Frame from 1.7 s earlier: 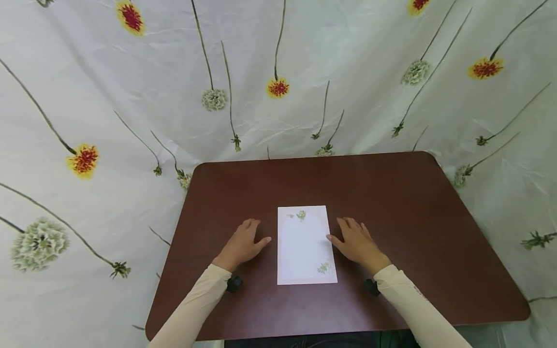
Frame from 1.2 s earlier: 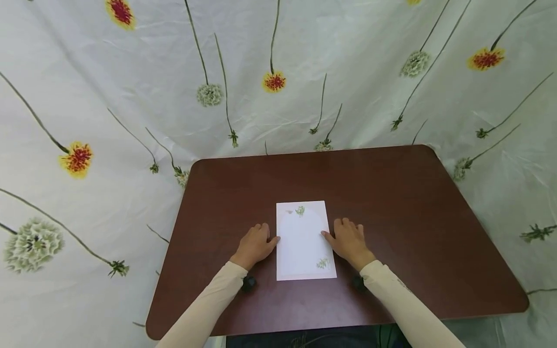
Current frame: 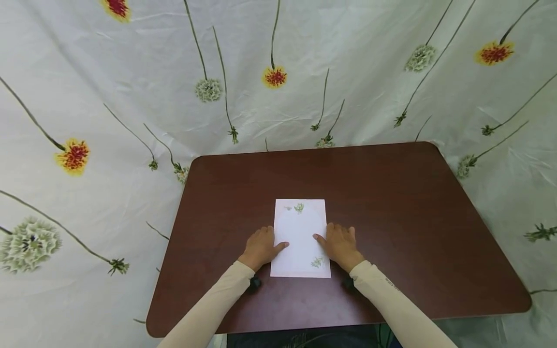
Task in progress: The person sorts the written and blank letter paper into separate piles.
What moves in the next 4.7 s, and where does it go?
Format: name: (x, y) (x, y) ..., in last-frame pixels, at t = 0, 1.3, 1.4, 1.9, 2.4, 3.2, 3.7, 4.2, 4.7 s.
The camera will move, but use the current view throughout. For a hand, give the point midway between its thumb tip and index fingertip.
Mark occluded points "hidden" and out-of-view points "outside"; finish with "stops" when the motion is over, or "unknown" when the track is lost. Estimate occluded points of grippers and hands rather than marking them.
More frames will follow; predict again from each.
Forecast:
left hand: (268, 237) (272, 239) (272, 240) (272, 240) (272, 241) (273, 241) (279, 236) stops
right hand: (311, 236) (310, 236) (310, 236) (310, 236) (312, 234) (309, 236) (309, 236) (314, 230) (320, 228)

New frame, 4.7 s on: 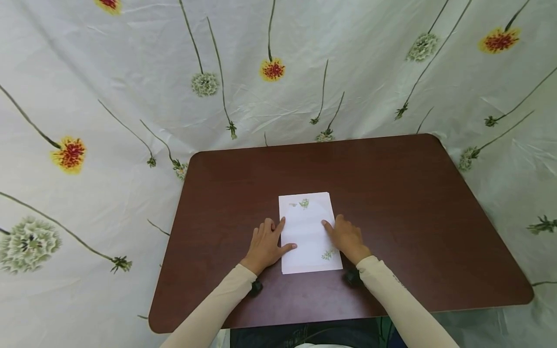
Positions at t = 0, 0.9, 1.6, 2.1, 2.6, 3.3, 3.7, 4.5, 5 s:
floral letter paper sheet: (308, 231) (303, 224) (287, 227) (265, 231) (244, 236) (229, 239) stops
left hand: (280, 232) (267, 228) (250, 224) (229, 229) (208, 235) (193, 237) (192, 237) (193, 237) (199, 232)
right hand: (320, 223) (316, 215) (300, 218) (280, 225) (260, 229) (244, 232) (243, 232) (244, 232) (267, 219)

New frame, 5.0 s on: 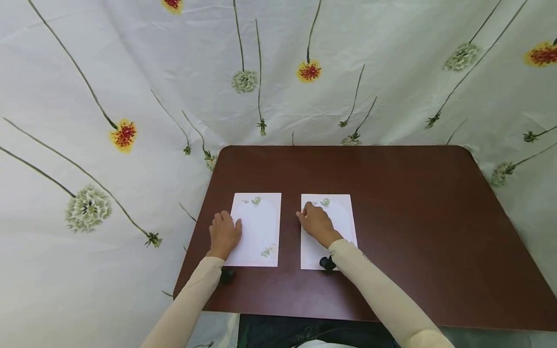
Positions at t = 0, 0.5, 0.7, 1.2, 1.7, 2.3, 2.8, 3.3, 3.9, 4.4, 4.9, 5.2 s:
left hand: (225, 221) (275, 221) (289, 227) (292, 230) stops
right hand: (290, 215) (342, 213) stops

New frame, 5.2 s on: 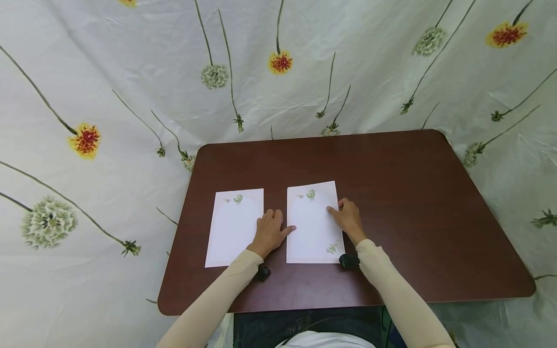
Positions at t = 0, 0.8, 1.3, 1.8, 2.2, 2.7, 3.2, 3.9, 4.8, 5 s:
floral letter paper sheet: (314, 222) (311, 221) (317, 221) (339, 221) (362, 220) (382, 222) (389, 223) (386, 224) stops
left hand: (277, 227) (275, 222) (279, 219) (302, 217) (323, 216) (341, 219) (347, 218) (346, 216) (329, 215) (319, 214)
right hand: (322, 208) (323, 211) (327, 210) (353, 210) (374, 209) (394, 207) (399, 209) (397, 208) (386, 206) (373, 204)

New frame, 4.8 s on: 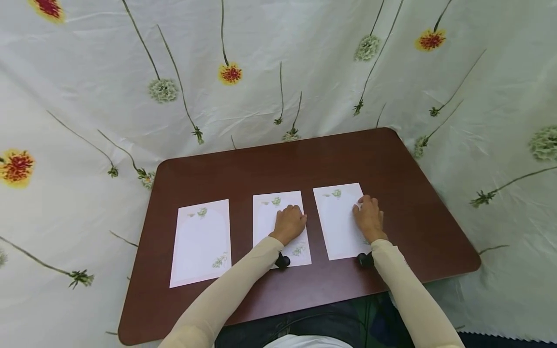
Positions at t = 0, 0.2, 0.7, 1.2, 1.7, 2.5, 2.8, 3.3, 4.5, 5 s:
left hand: (292, 218) (284, 218) (261, 220) (241, 225) (242, 227) (242, 226) (242, 226) (242, 226) (242, 225) (234, 223)
right hand: (346, 204) (333, 203) (302, 208) (289, 217) (289, 219) (287, 219) (288, 217) (288, 215) (286, 207) (281, 205)

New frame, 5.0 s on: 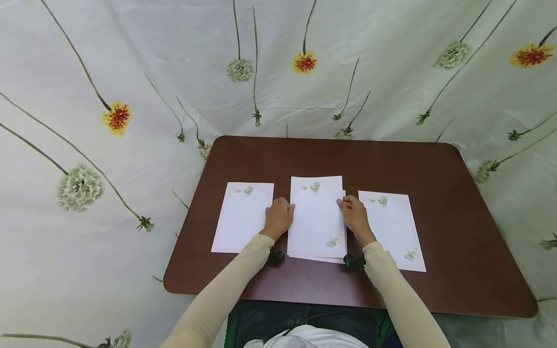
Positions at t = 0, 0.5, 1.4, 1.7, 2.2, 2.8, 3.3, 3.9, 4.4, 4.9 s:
floral letter paper sheet: (316, 217) (298, 213) (258, 213) (250, 215) stops
left hand: (281, 208) (264, 203) (225, 206) (216, 207) (212, 208) (213, 208) (212, 209) (212, 208) (212, 208) (217, 205)
right hand: (328, 200) (310, 201) (272, 202) (262, 204) (257, 206) (258, 206) (258, 206) (258, 206) (258, 206) (267, 202)

